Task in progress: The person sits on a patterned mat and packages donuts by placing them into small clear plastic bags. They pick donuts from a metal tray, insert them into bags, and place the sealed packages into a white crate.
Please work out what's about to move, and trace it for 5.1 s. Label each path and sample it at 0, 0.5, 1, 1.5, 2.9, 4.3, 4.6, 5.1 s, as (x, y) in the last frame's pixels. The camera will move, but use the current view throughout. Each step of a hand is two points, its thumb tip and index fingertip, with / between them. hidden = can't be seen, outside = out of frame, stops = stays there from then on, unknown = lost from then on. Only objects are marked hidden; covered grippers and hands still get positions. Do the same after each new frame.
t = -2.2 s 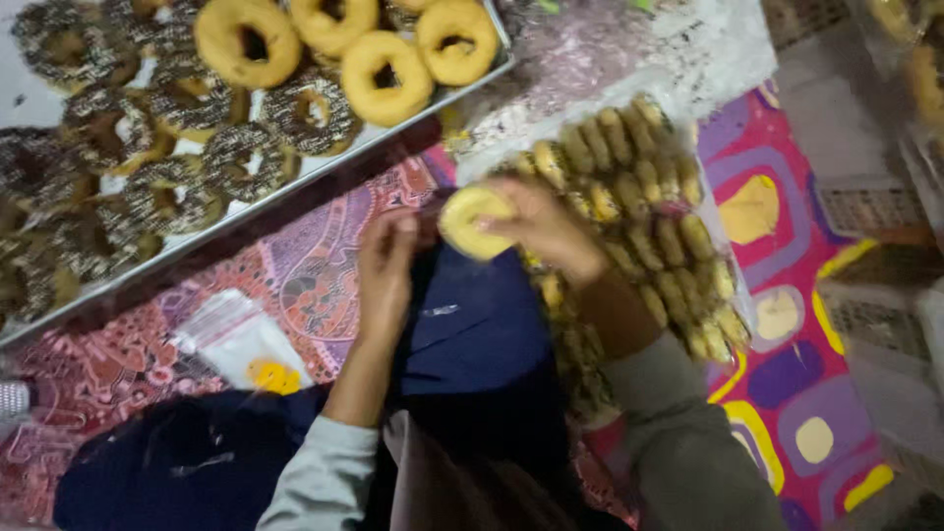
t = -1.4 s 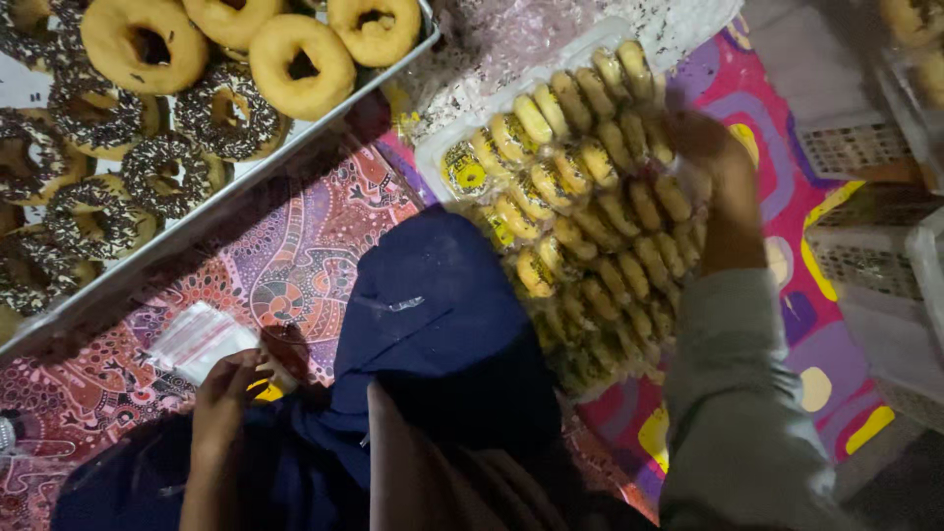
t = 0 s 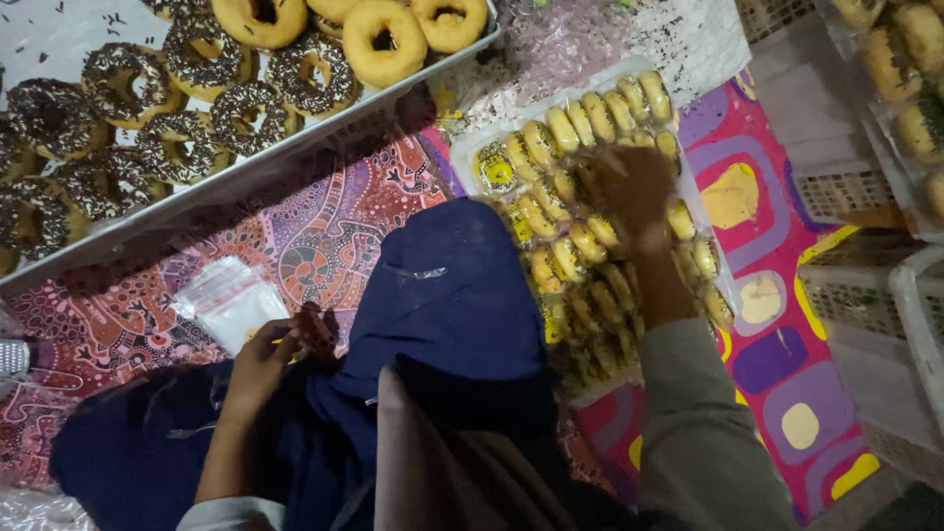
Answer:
clear plastic bag with yellow logo: hidden hidden hidden hidden (242, 329) (168, 310) (134, 348) (121, 324)
left hand: (295, 333)/(299, 327) (297, 337)/(296, 330) (300, 328)/(296, 319) (309, 332)/(300, 322) (227, 328)/(224, 317) (97, 276)/(68, 255) (72, 325)/(66, 311) (61, 301)/(55, 307)
right hand: (589, 169)/(600, 167) (519, 214)/(536, 188) (667, 194)/(707, 170) (633, 214)/(663, 188) (583, 215)/(587, 166) (150, 292)/(123, 249) (102, 294)/(70, 268) (110, 307)/(82, 297)

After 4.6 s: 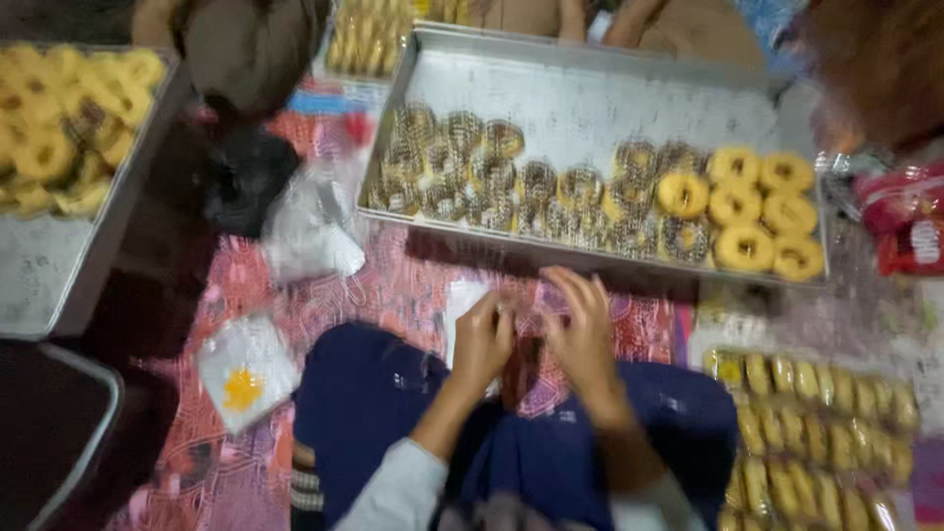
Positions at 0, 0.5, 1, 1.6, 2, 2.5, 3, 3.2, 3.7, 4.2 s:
clear plastic bag with yellow logo: (516, 336) (537, 322) (562, 288) (478, 270) (483, 295) (448, 332) (363, 456) (359, 453) (383, 423) (409, 410)
chocolate sprinkle donut: (683, 193) (683, 193) (683, 193) (654, 203) (476, 295) (393, 340) (314, 489) (298, 491) (343, 450) (402, 430)
left hand: (506, 303)/(510, 296) (519, 291)/(512, 291) (543, 294)/(520, 262) (441, 255)/(471, 247) (417, 273)/(451, 249) (495, 401)/(478, 363) (337, 433)/(348, 422) (345, 437)/(345, 421) (348, 450)/(331, 429) (377, 436)/(385, 440)
right hand: (543, 302)/(544, 282) (551, 312)/(546, 298) (559, 328)/(555, 295) (650, 240)/(687, 207) (492, 326)/(509, 283) (467, 350)/(456, 300) (366, 453)/(369, 448) (351, 451)/(330, 432) (413, 454)/(398, 410) (453, 406)/(455, 408)

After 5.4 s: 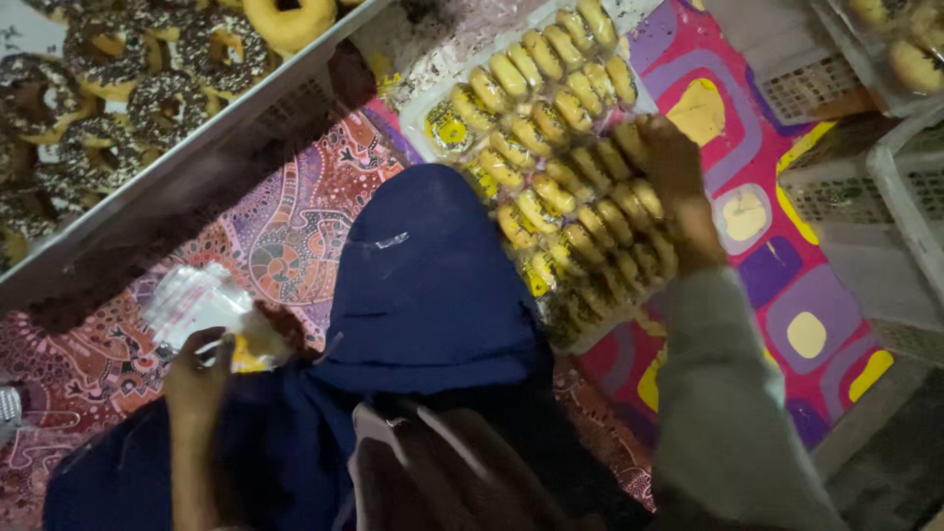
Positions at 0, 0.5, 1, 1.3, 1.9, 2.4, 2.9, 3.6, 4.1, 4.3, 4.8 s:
left hand: (229, 340)/(219, 333) (203, 353)/(197, 341) (207, 350)/(205, 346) (215, 350)/(208, 344) (221, 342)/(210, 340) (215, 346)/(204, 342) (214, 339)/(211, 339) (224, 339)/(222, 333) stops
right hand: (623, 135)/(629, 113) (593, 82)/(595, 68) (584, 76)/(585, 41) (580, 90)/(589, 47) (611, 59)/(625, 39) (630, 128)/(635, 104) (581, 153)/(600, 118) (530, 214)/(548, 176) (644, 177)/(657, 153) (642, 184)/(661, 153) (594, 228)/(622, 181)

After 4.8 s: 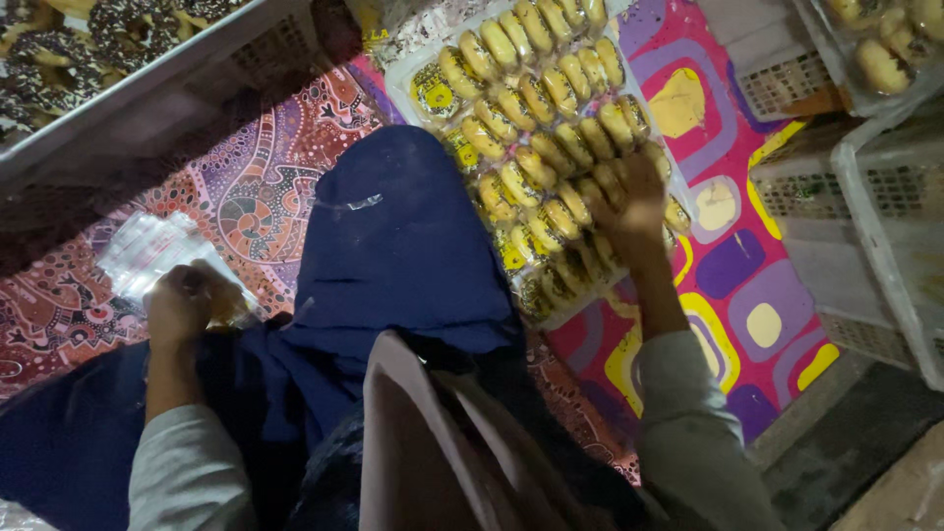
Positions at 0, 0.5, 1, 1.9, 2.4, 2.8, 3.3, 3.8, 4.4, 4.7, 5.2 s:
bagged sprinkle donut with yellow logo: hidden hidden hidden (589, 192) (589, 192) (589, 192) (613, 180) (580, 216) (601, 195) (618, 185) (626, 188)
left hand: (202, 283)/(200, 279) (207, 282)/(204, 273) (204, 276)/(202, 277) (451, 257)/(452, 232) (528, 236)/(525, 238) (552, 234)/(546, 230) (535, 232)/(525, 232) (533, 263)/(540, 241) (536, 290)/(542, 265) stops
right hand: (586, 203)/(617, 159) (541, 249)/(561, 213) (658, 173)/(672, 151) (633, 171)/(646, 141) (619, 170)/(645, 134) (650, 170)/(656, 134) (591, 191)/(614, 153) (560, 234)/(585, 199) (594, 211)/(605, 189) (599, 216)/(610, 202) (639, 176)/(661, 160)

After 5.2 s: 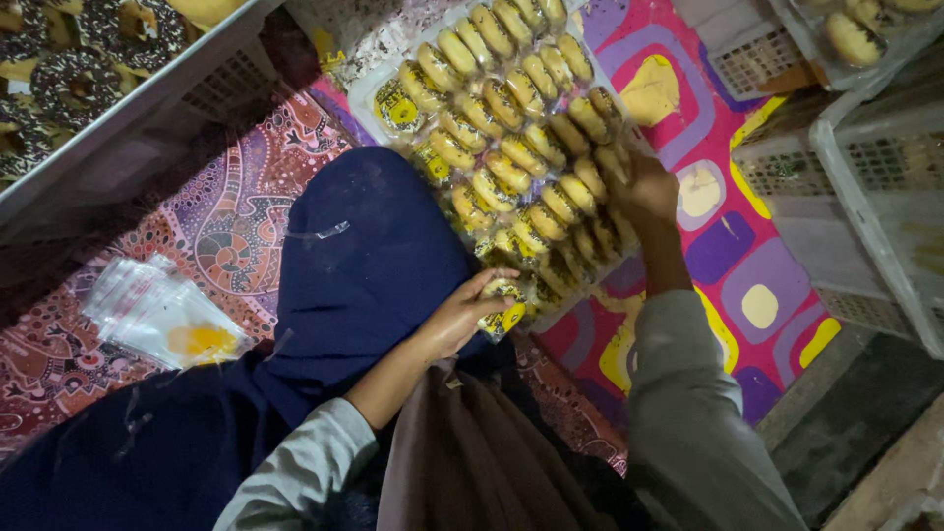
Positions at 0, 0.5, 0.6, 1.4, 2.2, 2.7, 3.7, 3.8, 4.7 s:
bagged sprinkle donut with yellow logo: (503, 305) (457, 342) (450, 345) (450, 349) (449, 348) (447, 340) (323, 175) (309, 156) (309, 156)
clear plastic bag with yellow logo: hidden hidden hidden hidden hidden hidden (184, 365) (183, 364) (121, 387)
left hand: (510, 303)/(519, 277) (447, 354)/(466, 311) (442, 354)/(461, 314) (438, 349)/(464, 312) (437, 347)/(459, 314) (435, 332)/(454, 312) (167, 372)/(151, 363) (172, 368)/(156, 358) (96, 383)/(69, 381)
right hand: (608, 170)/(630, 150) (559, 207)/(590, 159) (546, 219)/(576, 169) (673, 192)/(667, 194) (606, 233)/(641, 190) (541, 287)/(566, 236) (340, 154)/(353, 96) (285, 218)/(288, 168) (104, 362)/(105, 346)

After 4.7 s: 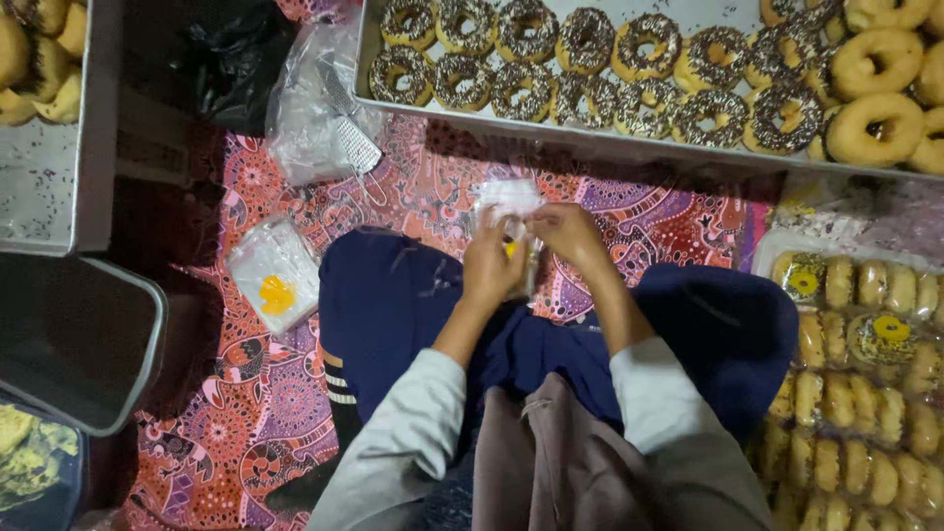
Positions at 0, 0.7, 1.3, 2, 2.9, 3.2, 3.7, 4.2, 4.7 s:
clear plastic bag with yellow logo: (515, 248) (580, 196) (579, 218) (492, 234) (431, 174) (484, 160) (459, 175) (395, 222) (362, 311)
chocolate sprinkle donut: (875, 130) (875, 130) (875, 130) (875, 130) (875, 130) (889, 80) (451, 199) (358, 232) (327, 335)
left hand: (520, 236)/(514, 219) (542, 321)/(551, 301) (544, 343)/(528, 329) (495, 187)/(490, 173) (407, 150)/(414, 136) (454, 124)/(463, 120) (406, 134)/(424, 107) (423, 262)/(408, 233) (353, 284)/(363, 274)
right hand: (524, 224)/(527, 212) (568, 211)/(574, 180) (574, 231)/(578, 203) (499, 275)/(476, 258) (641, 131)/(640, 115) (831, 96)/(925, 56) (470, 226)/(486, 169) (435, 235)/(425, 200) (350, 304)/(327, 290)

